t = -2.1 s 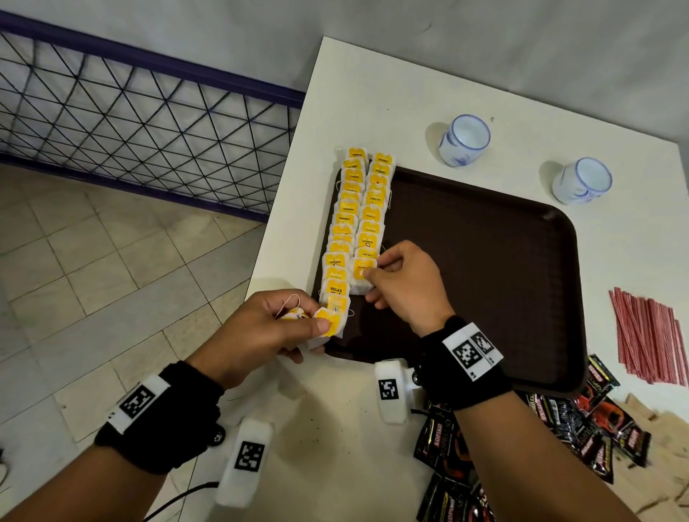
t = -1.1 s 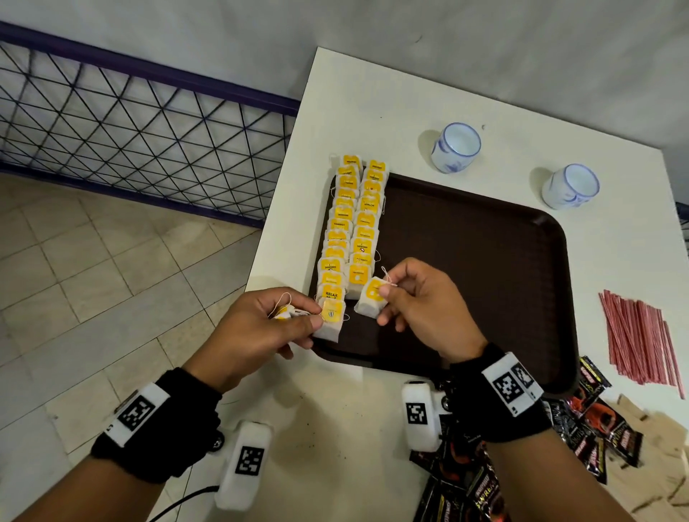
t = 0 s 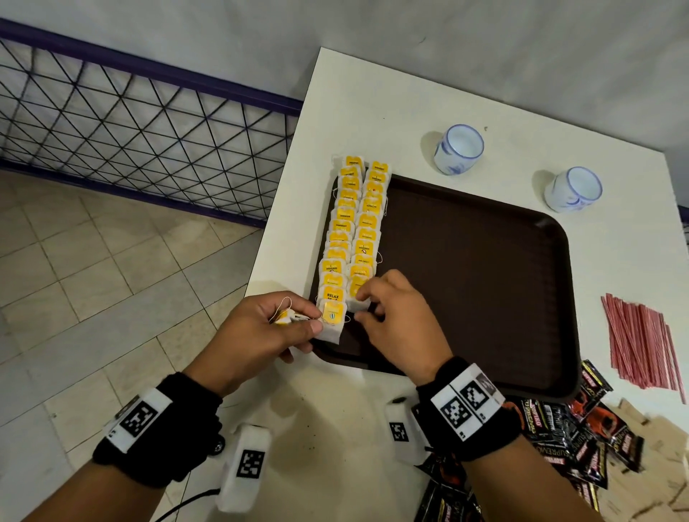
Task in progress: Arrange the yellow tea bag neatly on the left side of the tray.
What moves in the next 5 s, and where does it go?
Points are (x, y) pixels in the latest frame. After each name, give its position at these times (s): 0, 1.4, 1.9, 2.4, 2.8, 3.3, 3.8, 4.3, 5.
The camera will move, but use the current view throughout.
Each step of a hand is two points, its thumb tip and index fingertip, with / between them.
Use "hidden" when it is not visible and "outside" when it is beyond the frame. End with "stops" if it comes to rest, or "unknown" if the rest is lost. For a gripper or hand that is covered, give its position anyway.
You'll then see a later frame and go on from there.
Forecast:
yellow tea bag: (283, 317) (346, 295) (387, 289) (364, 309) (358, 304) (361, 302) stops
yellow tea bag: hidden (308, 317) (289, 320) (290, 322) (290, 271) (309, 254) (326, 282) (348, 268) (391, 273)
yellow tea bag: hidden hidden hidden hidden hidden hidden hidden (330, 286) (294, 289)
left hand: (319, 324)/(320, 315) (342, 327)/(345, 304) (323, 326)/(323, 315) (322, 328)/(321, 317) (308, 272)/(314, 267) (328, 257)/(330, 248) (354, 307)/(350, 244) (350, 295)/(357, 281) (310, 286)/(323, 289)
right hand: (357, 313)/(357, 299) (354, 296)/(363, 296) (392, 293)/(401, 295) (370, 304)/(375, 301) (367, 298)/(368, 297) (365, 296)/(367, 294) (332, 284)/(334, 277) (359, 272)/(363, 267) (397, 267)/(401, 267)

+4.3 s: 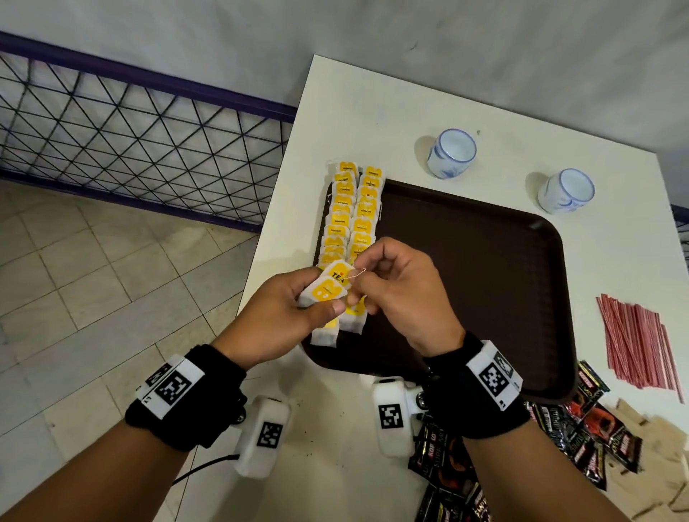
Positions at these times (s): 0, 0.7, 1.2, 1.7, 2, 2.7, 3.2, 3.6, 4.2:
yellow tea bag: (340, 273) (383, 278) (360, 330) (350, 324) (351, 319) stops
yellow tea bag: (324, 292) (289, 295) (292, 307) (305, 319) (309, 322) (309, 322) (305, 312) (323, 323) (366, 298)
left hand: (344, 300)/(351, 286) (305, 292)/(318, 295) (308, 303)/(321, 309) (317, 320)/(334, 324) (323, 324)/(338, 330) (322, 325)/(337, 331) (324, 313)/(336, 287) (347, 328)/(360, 282) (321, 327)/(342, 324)
right hand: (353, 277)/(357, 272) (390, 271)/(394, 271) (368, 322)/(373, 320) (359, 316)/(361, 316) (360, 310)/(363, 310) (348, 336)/(344, 320) (349, 317)/(346, 305) (338, 319)/(338, 319) (372, 300)/(374, 301)

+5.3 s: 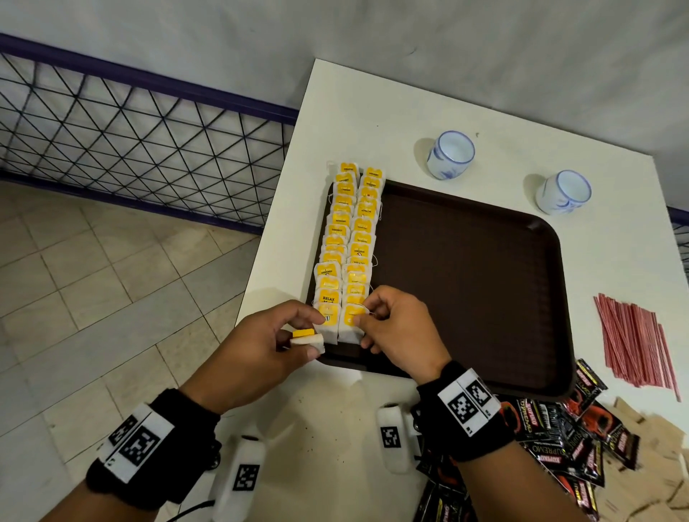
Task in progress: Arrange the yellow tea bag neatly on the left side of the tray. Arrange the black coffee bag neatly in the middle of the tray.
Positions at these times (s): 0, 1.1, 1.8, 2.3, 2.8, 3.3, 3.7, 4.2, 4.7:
yellow tea bag: (307, 339) (339, 339) (374, 320) (349, 336) (346, 325) stops
black coffee sachet: hidden hidden hidden hidden hidden (456, 414) (480, 443) (480, 443) (488, 446)
left hand: (319, 351)/(326, 324) (349, 343)/(339, 321) (328, 350)/(336, 345) (328, 367)/(335, 357) (326, 366)/(335, 358) (425, 446)/(418, 402) (484, 496)/(471, 399) (489, 489)/(470, 402) (489, 484)/(488, 453)
right hand: (357, 316)/(362, 313) (334, 339)/(345, 328) (376, 321)/(378, 320) (353, 332)/(360, 330) (372, 333)/(384, 326) (500, 484)/(505, 441) outside/(495, 490) outside/(485, 491) outside/(495, 502)

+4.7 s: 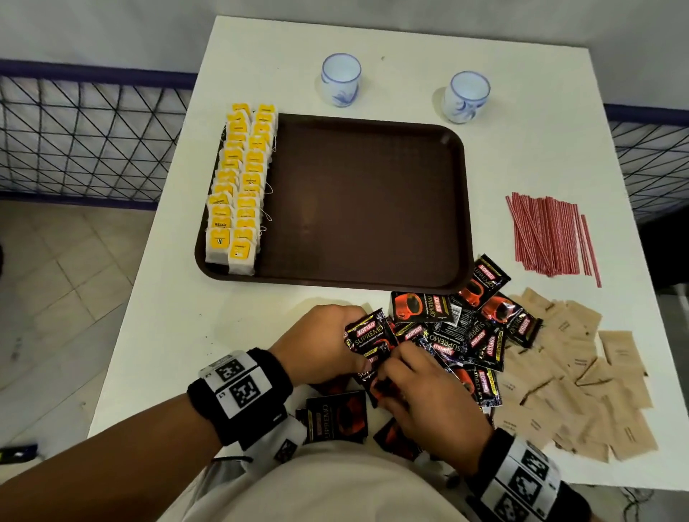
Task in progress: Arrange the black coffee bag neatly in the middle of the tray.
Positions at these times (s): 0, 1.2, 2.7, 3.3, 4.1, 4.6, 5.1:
black coffee sachet: hidden (216, 175) (227, 60) (229, 64) (231, 68) (187, 24) (187, 24)
black coffee sachet: hidden (312, 259) (270, 223) (270, 224) (266, 218) (258, 203) (267, 186)
black coffee sachet: (370, 336) (301, 285) (267, 260) (267, 262) (263, 257) (256, 241) (254, 213)
black coffee sachet: hidden (270, 260) (238, 251) (238, 252) (235, 247) (226, 225) (224, 198)
left hand: (368, 367)/(368, 341) (292, 269)/(301, 251) (263, 259)/(268, 228) (264, 261)/(268, 228) (261, 255)/(264, 218) (248, 239)/(254, 204) (246, 211)/(250, 173)
right hand: (379, 405)/(381, 385) (316, 240)/(321, 238) (308, 107)/(306, 103) (305, 107)/(303, 103) (306, 105)/(303, 101) (299, 134)/(292, 129) (296, 196)/(294, 194)

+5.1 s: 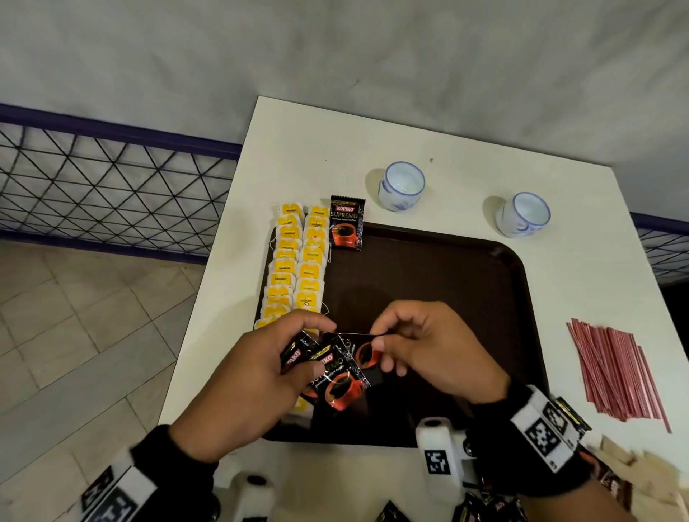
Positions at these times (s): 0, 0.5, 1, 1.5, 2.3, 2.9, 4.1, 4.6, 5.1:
black coffee sachet: (363, 351) (350, 350) (362, 257) (347, 237) (344, 239) (342, 223) stops
black coffee sachet: (339, 378) (335, 366) (306, 342) (320, 373) (320, 381) (312, 352) (348, 241) (336, 245) (334, 246)
black coffee sachet: (300, 355) (302, 348) (277, 342) (290, 377) (293, 381) (282, 355) (302, 395) (304, 400) (306, 400)
left hand: (323, 367)/(338, 329) (319, 356)/(341, 335) (301, 349)/(313, 326) (313, 383)/(326, 357) (317, 390)/(328, 360) (311, 359)/(311, 321) (285, 383)/(321, 344) (293, 389)/(324, 344) (301, 390)/(323, 353)
right hand: (376, 341)/(375, 341) (359, 347)/(352, 345) (382, 260)/(384, 258) (371, 240)/(369, 238) (368, 238)/(364, 242) (345, 303)/(343, 301) (372, 245)/(375, 240) (362, 247)/(364, 242) (361, 246)/(363, 243)

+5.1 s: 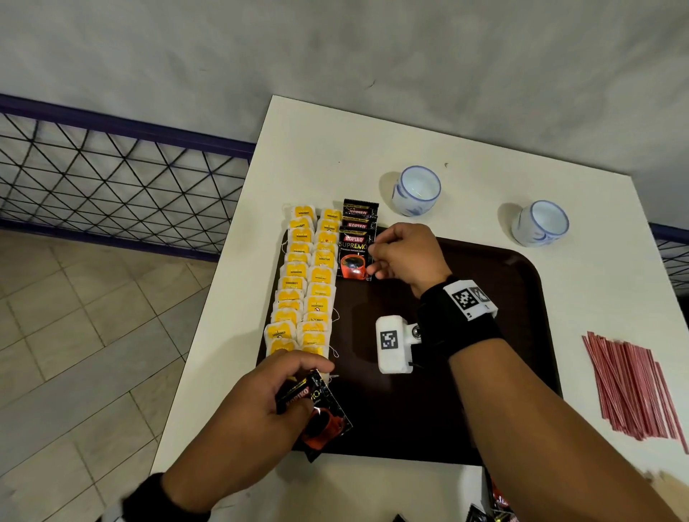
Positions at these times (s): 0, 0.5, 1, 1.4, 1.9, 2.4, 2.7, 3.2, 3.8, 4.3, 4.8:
black coffee sachet: (319, 412) (318, 411) (317, 388) (340, 373) (369, 267) (354, 269) stops
left hand: (312, 400)/(336, 364) (315, 400)/(335, 365) (318, 383)/(326, 350) (338, 367)/(339, 333) (327, 410)/(328, 402) (333, 450)/(328, 445) (334, 450)/(329, 446) (330, 451)/(328, 446) outside/(366, 516) outside outside
right hand: (374, 252)/(376, 248) (374, 252)/(377, 249) (365, 285)/(366, 283) (356, 362)/(359, 361) (389, 263)/(394, 259) (373, 263)/(376, 258) (372, 263)/(374, 259) (371, 261)/(377, 259) (440, 483)/(446, 476) outside outside/(503, 519)

